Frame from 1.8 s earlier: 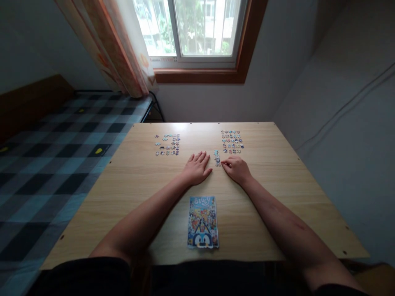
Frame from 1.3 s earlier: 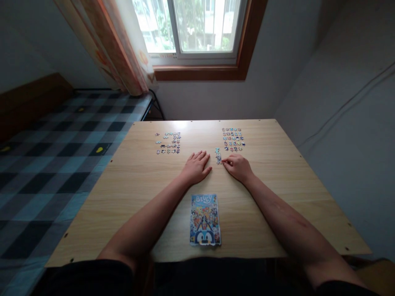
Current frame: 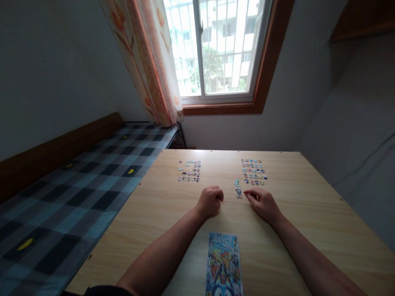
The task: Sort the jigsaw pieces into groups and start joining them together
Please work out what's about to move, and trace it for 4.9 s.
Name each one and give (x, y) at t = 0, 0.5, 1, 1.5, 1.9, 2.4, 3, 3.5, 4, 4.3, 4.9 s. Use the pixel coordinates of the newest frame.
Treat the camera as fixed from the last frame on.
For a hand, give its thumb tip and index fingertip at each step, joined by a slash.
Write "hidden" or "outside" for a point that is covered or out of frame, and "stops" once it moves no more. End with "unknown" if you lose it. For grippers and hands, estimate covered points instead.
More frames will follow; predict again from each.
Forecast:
small dark multicolored jigsaw piece: (195, 169) hidden hidden hidden (192, 169) (203, 166) (238, 192) (241, 193) (242, 195) (244, 196) (240, 198)
left hand: (215, 199)/(221, 202) (190, 174)/(194, 175) (194, 169)/(192, 170) (193, 170)/(191, 169) (192, 171)/(191, 170) (201, 169)/(200, 169) (233, 198)/(235, 195) (240, 196)/(240, 193) (242, 195)/(243, 193) (235, 184)/(236, 183) (239, 193)/(240, 186)

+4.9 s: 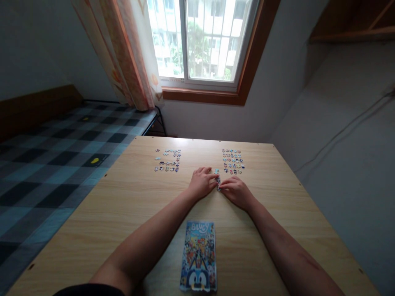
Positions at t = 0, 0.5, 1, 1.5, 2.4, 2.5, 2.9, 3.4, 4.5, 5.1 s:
left hand: (218, 183)/(219, 177) (218, 182)/(219, 176) (220, 185)/(217, 170) (216, 175)/(213, 169) (186, 191)/(187, 177) (175, 186)/(175, 173) (111, 177)/(107, 169) (126, 172)/(116, 167) (156, 171)/(156, 167) (153, 169)/(152, 169)
right hand: (221, 190)/(218, 191) (223, 186)/(219, 185) (231, 179)/(226, 178) (231, 181)/(225, 179) (259, 203)/(260, 187) (268, 205)/(271, 191) (283, 208)/(285, 196) (281, 184)/(287, 179) (280, 181)/(284, 177) (280, 181)/(283, 178)

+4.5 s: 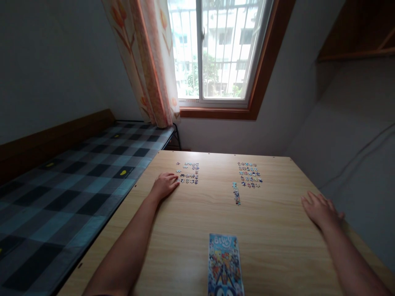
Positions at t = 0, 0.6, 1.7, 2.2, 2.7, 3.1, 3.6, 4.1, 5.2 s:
small blue and white jigsaw piece: (178, 181) (175, 181) (232, 203) (235, 205) (236, 203) (240, 202) (240, 203) stops
left hand: (179, 182)/(178, 178) (177, 180)/(176, 180) (232, 204)/(226, 204) (234, 205)/(234, 205) (227, 199)/(235, 199) (233, 208)/(239, 199) (233, 207)/(239, 199) (232, 206)/(238, 198) (232, 206)/(237, 205)
right hand: (305, 196)/(309, 192) (304, 196)/(308, 192) (234, 205)/(233, 204) (236, 207)/(235, 208) (241, 205)/(240, 207) (243, 203)/(242, 204) (242, 205)/(240, 207) (242, 204)/(241, 205) (247, 196)/(245, 199)

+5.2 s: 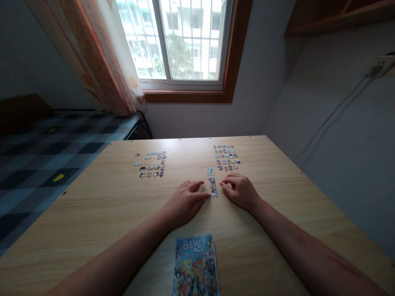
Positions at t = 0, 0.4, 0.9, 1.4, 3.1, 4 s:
left hand: (205, 199)/(212, 197) (210, 201)/(213, 198) (204, 192)/(197, 201) (196, 191)/(189, 201) (193, 183)/(182, 193) (194, 189)/(184, 196)
right hand: (222, 183)/(221, 188) (224, 184)/(223, 187) (225, 180)/(230, 189) (222, 176)/(228, 187) (228, 178)/(241, 185) (230, 175)/(241, 185)

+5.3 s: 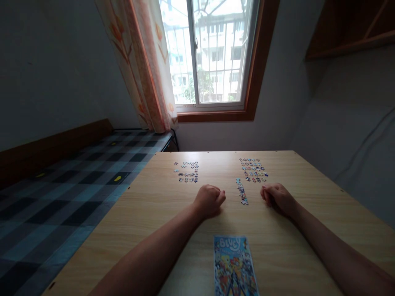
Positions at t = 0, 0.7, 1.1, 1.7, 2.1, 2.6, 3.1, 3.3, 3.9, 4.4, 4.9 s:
left hand: (224, 192)/(216, 205) (226, 194)/(216, 206) (225, 195)/(214, 205) (212, 182)/(209, 191) (216, 187)/(212, 196) (220, 195)/(214, 203) (220, 195)/(214, 203) (220, 195)/(215, 203) (222, 194)/(216, 202) (218, 179)/(212, 189) (161, 168)/(161, 166)
right hand: (262, 185)/(269, 203) (261, 187)/(273, 206) (262, 186)/(272, 203) (262, 184)/(270, 200) (262, 183)/(269, 200) (262, 184)/(268, 200) (263, 183)/(269, 199) (263, 183)/(268, 199) (265, 182)/(270, 197) (267, 179)/(273, 193) (262, 181)/(266, 196)

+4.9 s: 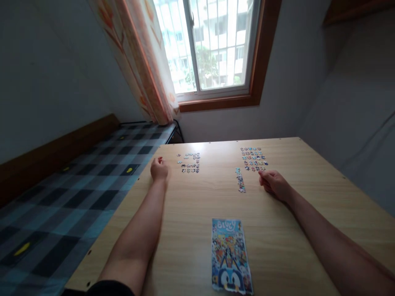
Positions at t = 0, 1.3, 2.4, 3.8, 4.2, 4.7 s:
small pink and purple jigsaw piece: (179, 155) (177, 155) (237, 185) (244, 191) stops
left hand: (165, 161)/(165, 158) (180, 156)/(177, 156) (238, 184)/(239, 183) (239, 189)/(245, 190) stops
right hand: (259, 171)/(263, 185) (258, 169)/(259, 182) (248, 189)/(247, 187) (247, 194)/(243, 195) stops

